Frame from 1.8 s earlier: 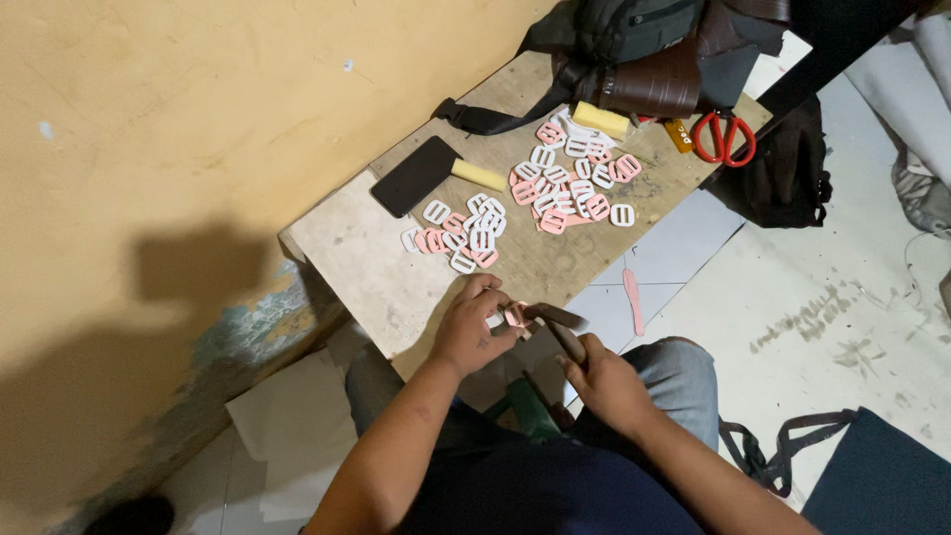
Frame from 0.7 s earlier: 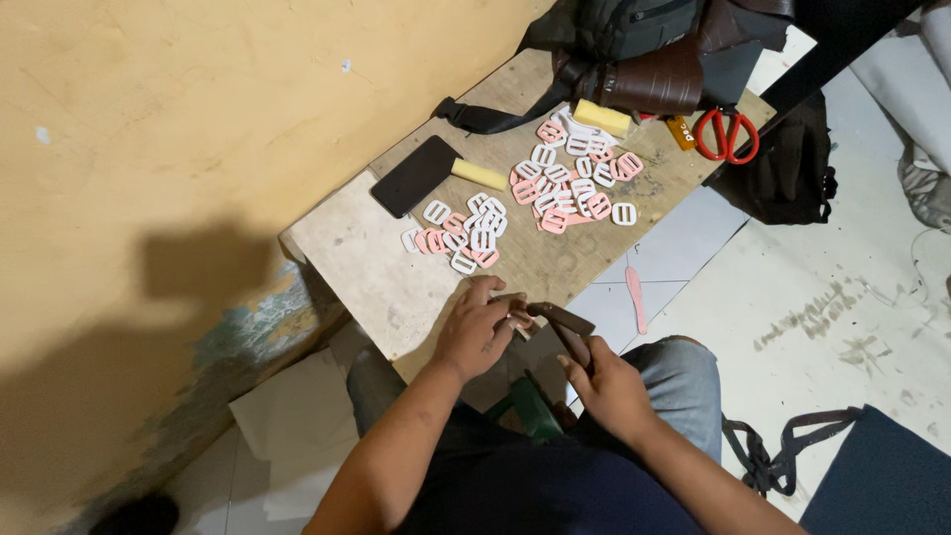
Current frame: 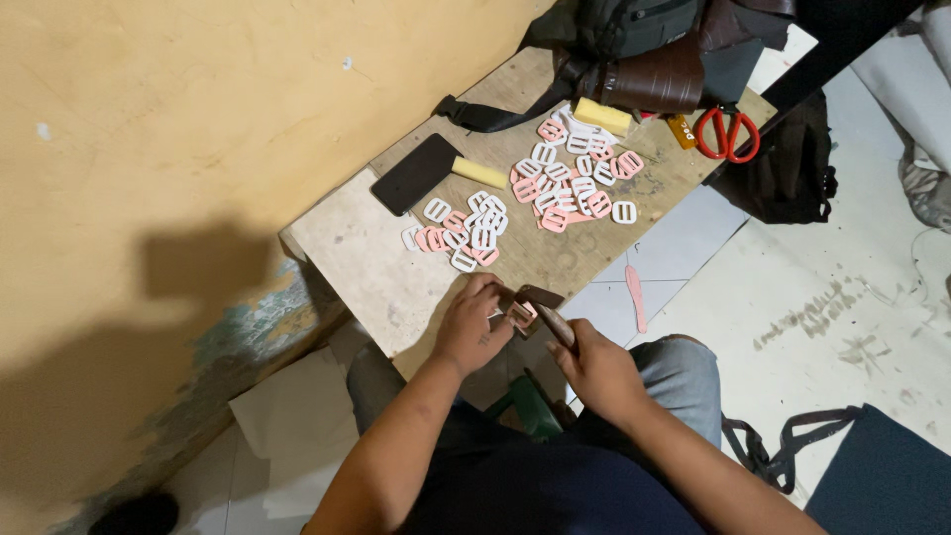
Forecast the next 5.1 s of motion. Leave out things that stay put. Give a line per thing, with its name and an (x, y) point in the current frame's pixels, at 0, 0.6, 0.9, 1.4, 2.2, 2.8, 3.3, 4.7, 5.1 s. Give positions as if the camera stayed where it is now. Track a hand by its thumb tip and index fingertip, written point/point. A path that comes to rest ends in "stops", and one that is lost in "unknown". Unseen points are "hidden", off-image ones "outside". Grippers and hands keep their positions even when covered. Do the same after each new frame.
hammer with wooden handle: (556, 322) (575, 306) (576, 300) (567, 291) (574, 307) (572, 294) (582, 318) (555, 333) (556, 325)
pink and white slider buckle: (522, 314) (524, 309) (522, 308) (468, 251) (478, 223) stops
pink and white slider buckle: (554, 218) (554, 218) (554, 218) (554, 218) (546, 223) (524, 306) (518, 309) (522, 304) (516, 316)
left hand: (509, 321)/(504, 297) (505, 316)/(520, 290) (505, 312)/(523, 288) (481, 249)/(474, 241) (498, 299)/(489, 290) (513, 322)/(510, 287) (514, 328)/(514, 297) (523, 335)/(509, 301) (525, 331)/(511, 303)
right hand: (554, 348)/(570, 336) (567, 334)/(578, 343) (564, 314)/(564, 324) (556, 305)/(566, 310) (541, 223)/(556, 220) (563, 295)/(591, 278) (577, 353)/(583, 339) (555, 359)/(568, 344) (557, 356)/(570, 351)

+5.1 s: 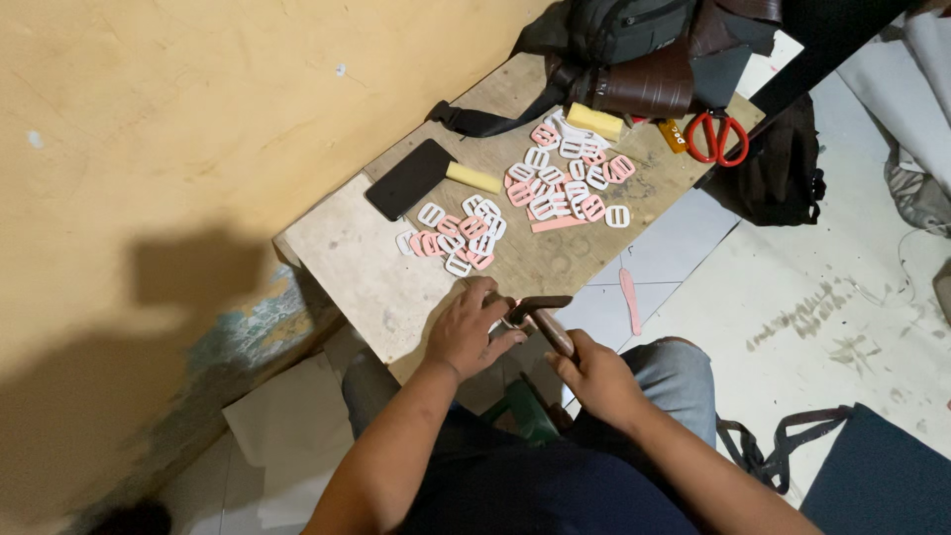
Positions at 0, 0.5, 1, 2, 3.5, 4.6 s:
hammer with wooden handle: (551, 328) (568, 337) (573, 328) (556, 326) (560, 304) (560, 294)
pink and white slider buckle: (591, 208) (591, 208) (591, 208) (591, 208) (591, 208) (532, 318)
left hand: (521, 335)/(506, 307) (523, 337)/(512, 303) (502, 329)/(515, 305) (511, 332)/(511, 318) (497, 301)/(488, 296) (494, 301)/(491, 295)
right hand: (552, 360)/(566, 354) (564, 359)/(580, 349) (565, 358)/(576, 359) (549, 347)/(563, 332) (551, 317)/(556, 334) (531, 317)/(539, 305)

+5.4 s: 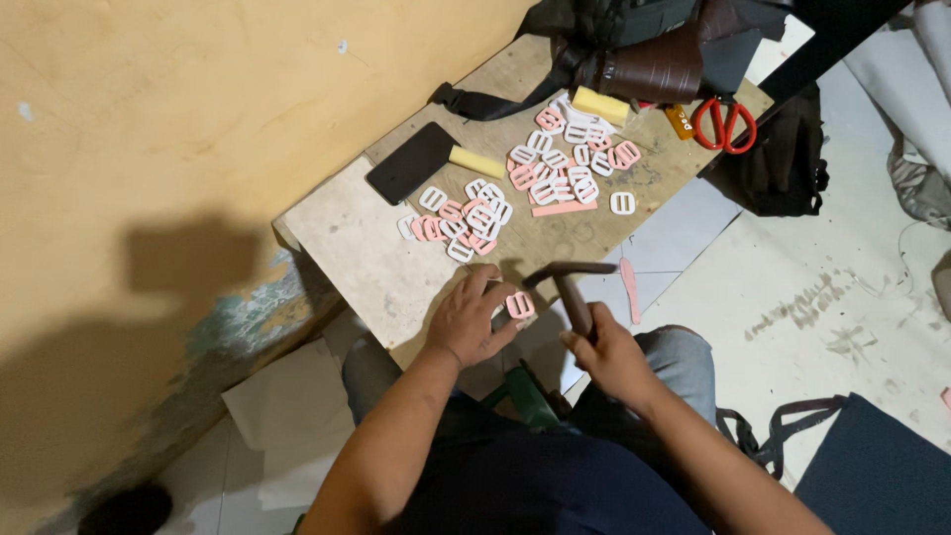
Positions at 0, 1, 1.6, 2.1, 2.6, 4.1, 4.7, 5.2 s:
hammer with wooden handle: (574, 302) (553, 311) (563, 319) (573, 319) (568, 324) (557, 318) stops

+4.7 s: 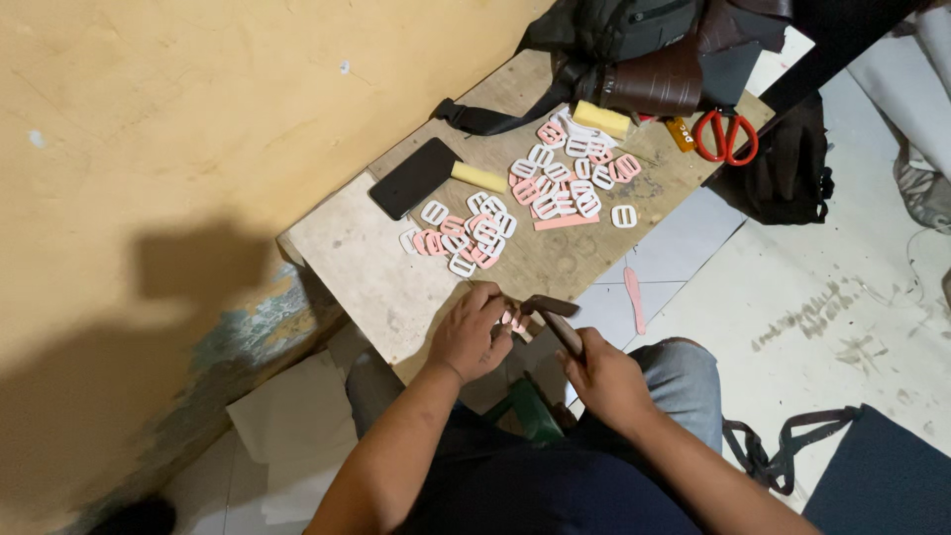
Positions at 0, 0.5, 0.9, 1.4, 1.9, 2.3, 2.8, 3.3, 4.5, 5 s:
hammer with wooden handle: (562, 328) (566, 325) (559, 344) (592, 334) (572, 338) (559, 333) (567, 338) (571, 298) stops
pink and white slider buckle: (624, 217) (624, 217) (624, 217) (624, 217) (624, 217) (624, 217) (624, 217) (624, 217) (624, 213) (528, 322)
left hand: (507, 334)/(505, 306) (511, 330)/(505, 294) (508, 332)/(508, 309) (516, 324)/(521, 311) (516, 332)/(510, 304) (519, 332)/(507, 317) (514, 333)/(507, 324) (511, 318)/(505, 306) (495, 308)/(486, 296) (497, 312)/(490, 299)
right hand: (563, 359)/(580, 350) (559, 349)/(575, 338) (560, 368)/(574, 348) (577, 361)/(587, 360) (568, 365)/(581, 352) (556, 356)/(571, 342) (564, 364)/(583, 359) (554, 312)/(557, 318) (608, 215)/(624, 194) (531, 317)/(535, 303)

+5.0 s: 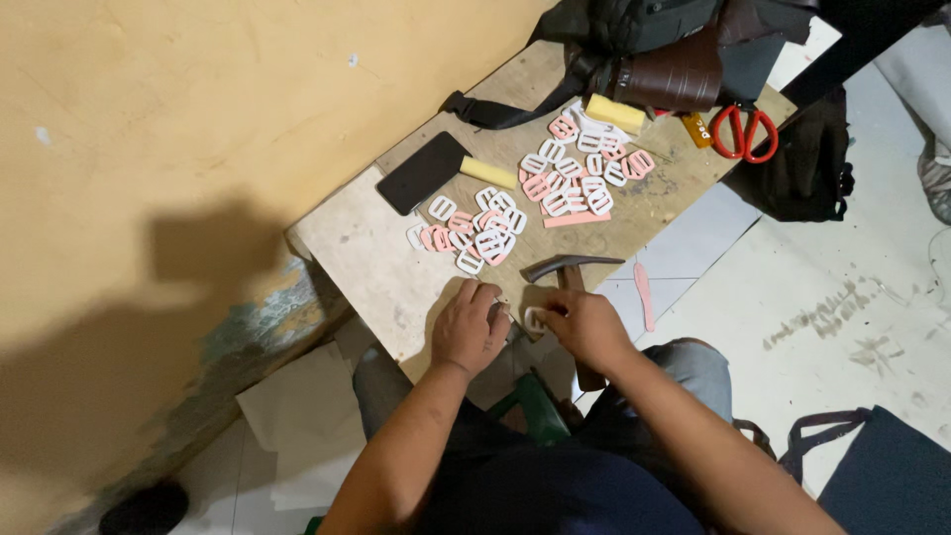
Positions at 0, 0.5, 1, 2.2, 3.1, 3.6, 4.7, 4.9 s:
hammer with wooden handle: (574, 290) (572, 293) (579, 324) (561, 332) (594, 341) (564, 337) (560, 332) (552, 318)
pink and white slider buckle: (535, 320) (532, 316) (528, 316) (525, 320) (526, 313) (528, 305) (526, 302) (517, 299)
left hand: (504, 309)/(498, 296) (520, 334)/(525, 301) (522, 329)/(517, 305) (519, 330)/(505, 292) (517, 319)/(514, 306) (510, 318)/(514, 299) (503, 316)/(504, 298) (500, 312)/(498, 294)
right hand: (538, 314)/(543, 300) (560, 323)/(574, 303) (578, 359)/(588, 339) (562, 357)/(575, 336) (584, 366)/(598, 367) (570, 367)/(580, 347) (560, 355)/(572, 337) (557, 347)/(572, 335)

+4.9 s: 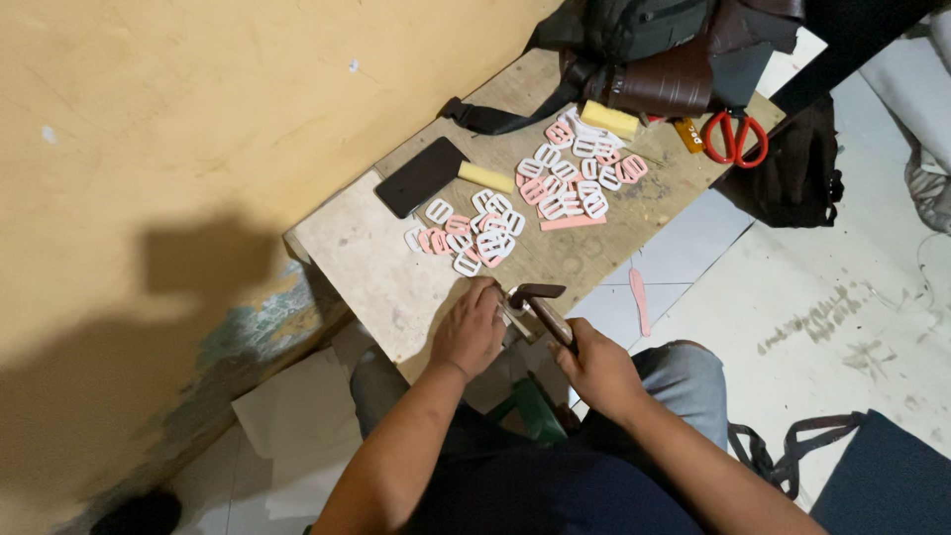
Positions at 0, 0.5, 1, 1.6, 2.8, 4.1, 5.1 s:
hammer with wooden handle: (550, 318) (575, 285) (579, 289) (586, 319) (586, 319) (569, 340) (575, 341)
pink and white slider buckle: (514, 302) (513, 301) (489, 253) hidden hidden hidden hidden
pink and white slider buckle: hidden hidden hidden hidden (547, 258) (523, 317) (520, 317)
left hand: (498, 315)/(496, 297) (517, 314)/(511, 292) (498, 253)/(488, 247) (500, 303)/(493, 296) (506, 306)/(498, 294) (518, 339)/(512, 307) (517, 336)/(510, 307)
right hand: (554, 349)/(569, 338) (565, 308)/(575, 314) (555, 302)/(569, 309) (575, 237)/(595, 236) (555, 262)/(556, 249) (567, 366)/(581, 349) (567, 365)/(584, 355)

